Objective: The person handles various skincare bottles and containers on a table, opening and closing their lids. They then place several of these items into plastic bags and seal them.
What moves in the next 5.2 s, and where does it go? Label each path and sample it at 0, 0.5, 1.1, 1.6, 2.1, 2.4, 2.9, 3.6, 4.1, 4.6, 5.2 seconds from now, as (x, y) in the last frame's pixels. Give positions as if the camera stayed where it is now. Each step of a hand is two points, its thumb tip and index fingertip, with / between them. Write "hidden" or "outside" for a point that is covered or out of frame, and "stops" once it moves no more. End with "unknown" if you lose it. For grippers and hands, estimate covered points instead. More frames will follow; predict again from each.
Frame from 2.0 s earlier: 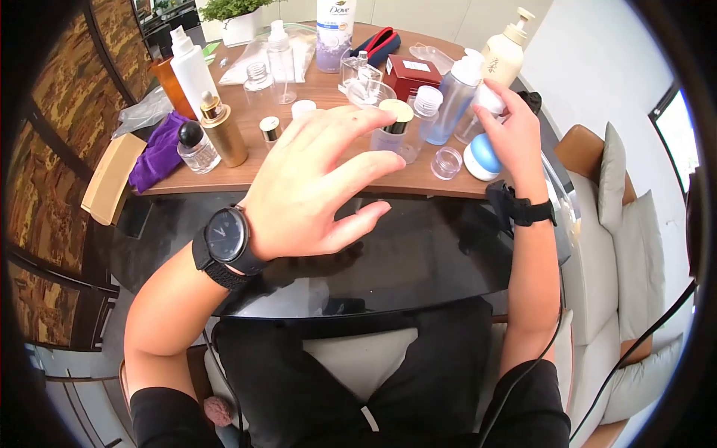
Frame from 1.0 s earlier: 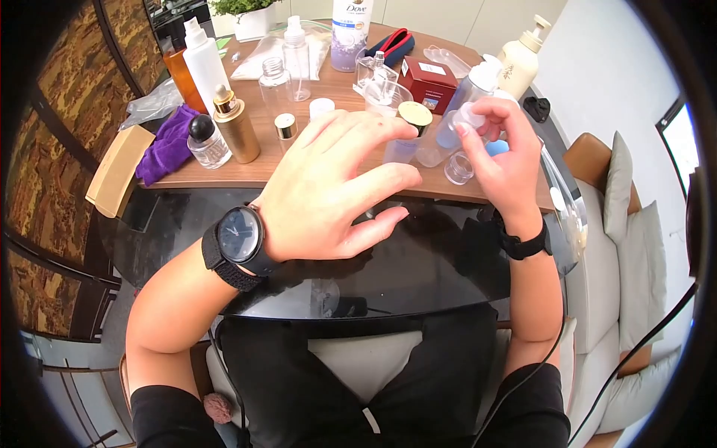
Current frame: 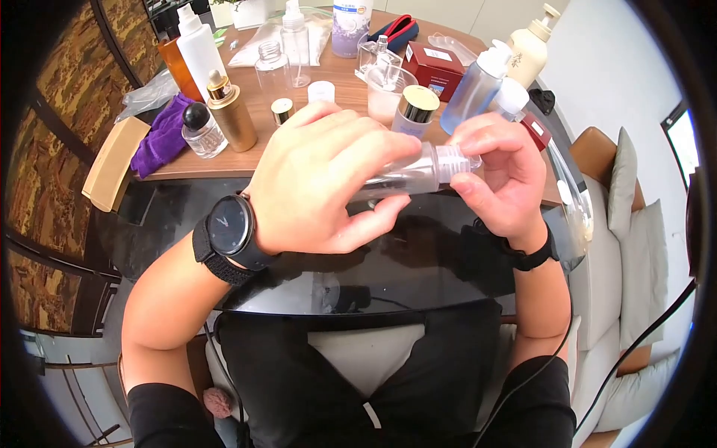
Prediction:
slim clear bottle with translucent cap: (403, 176) (403, 174) (400, 171) (398, 164) (397, 167) (393, 158) (392, 161) (398, 167) (510, 140) (461, 116) (462, 107)
left hand: (384, 198)/(407, 147) (380, 197)/(405, 146) (381, 194)/(406, 141) (381, 190)/(407, 132) (381, 194)/(410, 136) (378, 187)/(407, 126) (378, 186)/(405, 126) (381, 190)/(408, 133) (387, 190)/(413, 120) (395, 202)/(437, 149) (390, 203)/(420, 169)
right hand: (450, 184)/(461, 137) (450, 193)/(460, 123) (453, 181)/(458, 128) (458, 176)/(471, 140) (453, 174)/(460, 131) (456, 175)/(462, 110) (469, 168)/(477, 96) (452, 179)/(465, 131) (550, 148)/(576, 115) (470, 108)/(481, 91) (441, 147)/(445, 93)

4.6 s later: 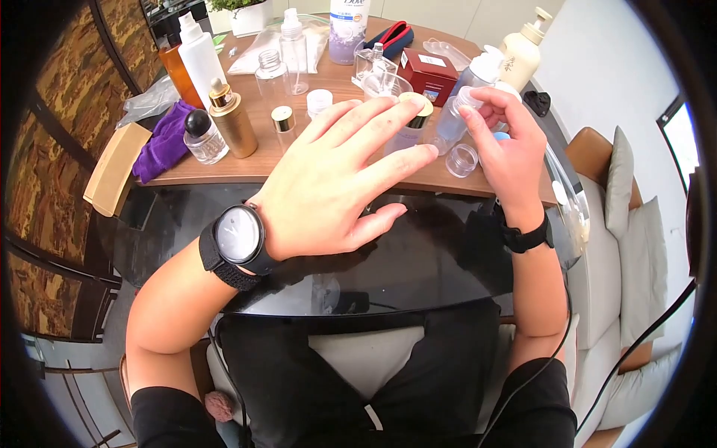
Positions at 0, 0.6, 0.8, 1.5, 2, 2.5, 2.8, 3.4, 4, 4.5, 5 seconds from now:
frosted lavender bottle with gold cap: (408, 132) (408, 132) (405, 131) (405, 166) (403, 161) (404, 157) (404, 157) (401, 159) (401, 154) (399, 159) (406, 154)
left hand: (391, 204)/(430, 153) (386, 206)/(414, 172) (388, 208)/(404, 190) (387, 194)/(393, 141) (375, 182)/(386, 137) (377, 185)/(383, 136) (382, 189)/(379, 138) (379, 191)/(379, 140) (380, 184)/(379, 131) (382, 190)/(383, 139) (393, 185)/(388, 133)
right hand: (463, 113)/(473, 96) (435, 151)/(437, 99) (421, 167)/(415, 117) (454, 188)/(489, 139) (451, 177)/(461, 123) (435, 182)/(449, 104) (450, 176)/(456, 145) (450, 177)/(454, 136) (472, 176)/(486, 157) (460, 177)/(484, 83) (453, 173)/(461, 121)

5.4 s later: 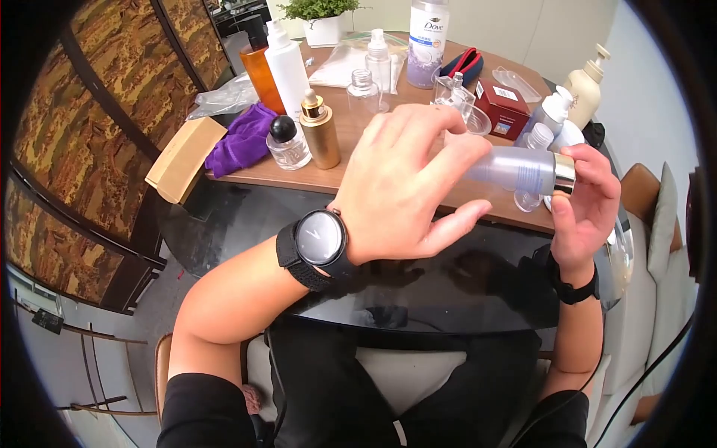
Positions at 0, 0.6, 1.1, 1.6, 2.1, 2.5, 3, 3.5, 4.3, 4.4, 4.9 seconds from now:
frosted lavender bottle with gold cap: (515, 169) (502, 160) (500, 171) (519, 164) stops
white spray bottle: (288, 72) (288, 72) (291, 81) (364, 65) (406, 181) (358, 209) (473, 186) (459, 174) (449, 166) (448, 161) (454, 174)
left hand: (470, 201)/(481, 145) (292, 31)/(262, 8) (291, 43)/(259, 25) (384, 88)/(356, 20) (514, 289)/(532, 415) (504, 253)/(559, 269) (459, 210)/(479, 146) (446, 197)/(465, 139) (442, 192)/(454, 127) (441, 189)/(451, 121) (445, 196)/(459, 135)
right hand: (548, 199)/(574, 163) (522, 163)/(527, 140) (516, 164)/(522, 136) (514, 190)/(551, 151) (440, 272)/(498, 215) (451, 249)/(488, 212) (528, 179)/(533, 151) (507, 182)/(538, 119) (524, 178)/(558, 132) (536, 175)/(571, 130) (506, 184)/(527, 124)

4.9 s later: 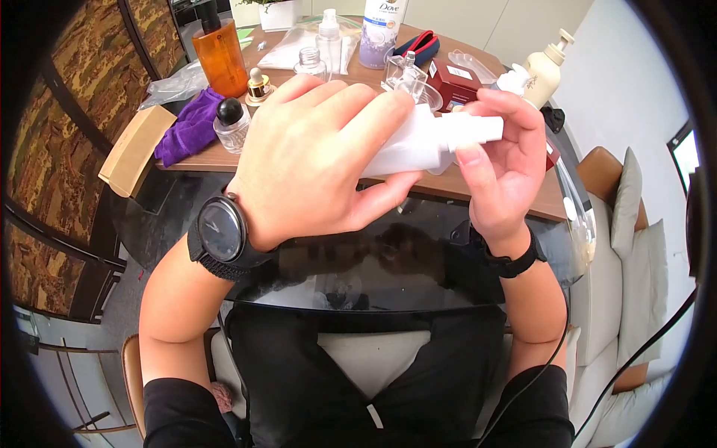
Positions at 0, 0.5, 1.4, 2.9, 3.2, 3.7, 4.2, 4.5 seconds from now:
white spray bottle: (401, 146) (403, 150) (407, 160) (232, 57) stops
blue bottle with white pump: (510, 83) (510, 83) (510, 83) (510, 83) (516, 94) (573, 78) (465, 166) (431, 158)
left hand: (392, 168)/(405, 103) (396, 169)/(409, 106) (398, 187)/(415, 121) (245, 43)/(215, 25) (232, 27)/(189, 12) (325, 82)/(320, 12) (404, 237)/(459, 133) (380, 187)/(432, 123)
right hand: (456, 154)/(479, 93) (471, 147)/(503, 76) (467, 166)/(485, 97) (546, 79)/(561, 70) (501, 89)/(524, 67) (565, 83)/(608, 78) (516, 157)/(550, 64) (451, 142)/(466, 126)

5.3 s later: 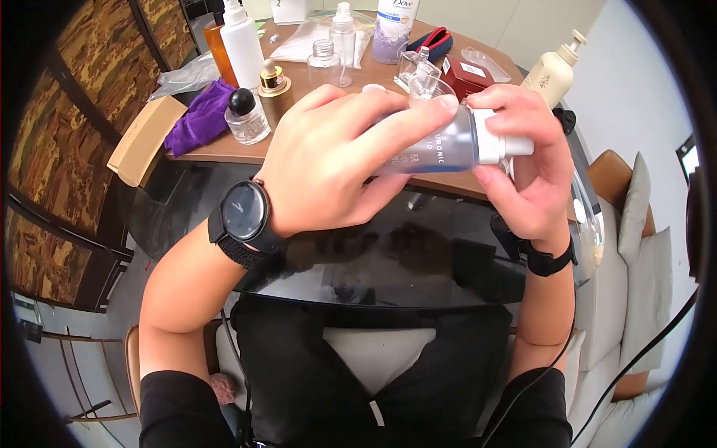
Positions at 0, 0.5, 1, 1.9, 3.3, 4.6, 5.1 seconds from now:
blue bottle with white pump: (431, 141) (434, 140) (427, 138) (436, 153) (420, 136) (427, 156) (429, 157)
left hand: (387, 171)/(445, 112) (382, 164)/(439, 105) (383, 164)/(432, 98) (387, 175)/(443, 115) (384, 164)/(426, 94) (385, 181)/(439, 116) (385, 179)/(446, 118)
right hand: (472, 175)/(489, 108) (476, 167)/(501, 76) (488, 160)/(510, 99) (463, 178)/(489, 110) (501, 157)/(531, 72) (467, 180)/(479, 122) (454, 189)/(475, 130)

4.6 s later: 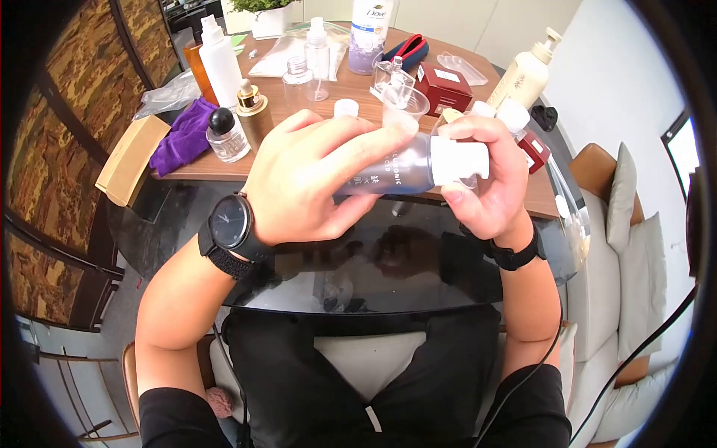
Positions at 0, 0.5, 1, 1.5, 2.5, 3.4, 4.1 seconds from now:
blue bottle with white pump: (397, 167) (399, 168) (410, 194) (579, 89) (497, 113) (489, 88) (489, 88)
clear bottle with wide white cap: (510, 119) (510, 119) (510, 119) (510, 119) (510, 119) (521, 132) (533, 137)
left hand: (359, 193)/(406, 128) (360, 191)/(413, 130) (385, 194)/(428, 157) (362, 158)/(375, 81) (367, 163)/(388, 121) (365, 166)/(382, 130) (391, 197)/(397, 115)
right hand: (438, 188)/(447, 130) (425, 197)/(444, 139) (411, 241)/(439, 164) (588, 130)/(622, 127) (488, 101)/(508, 94) (509, 116)/(523, 106) (500, 159)/(506, 94)

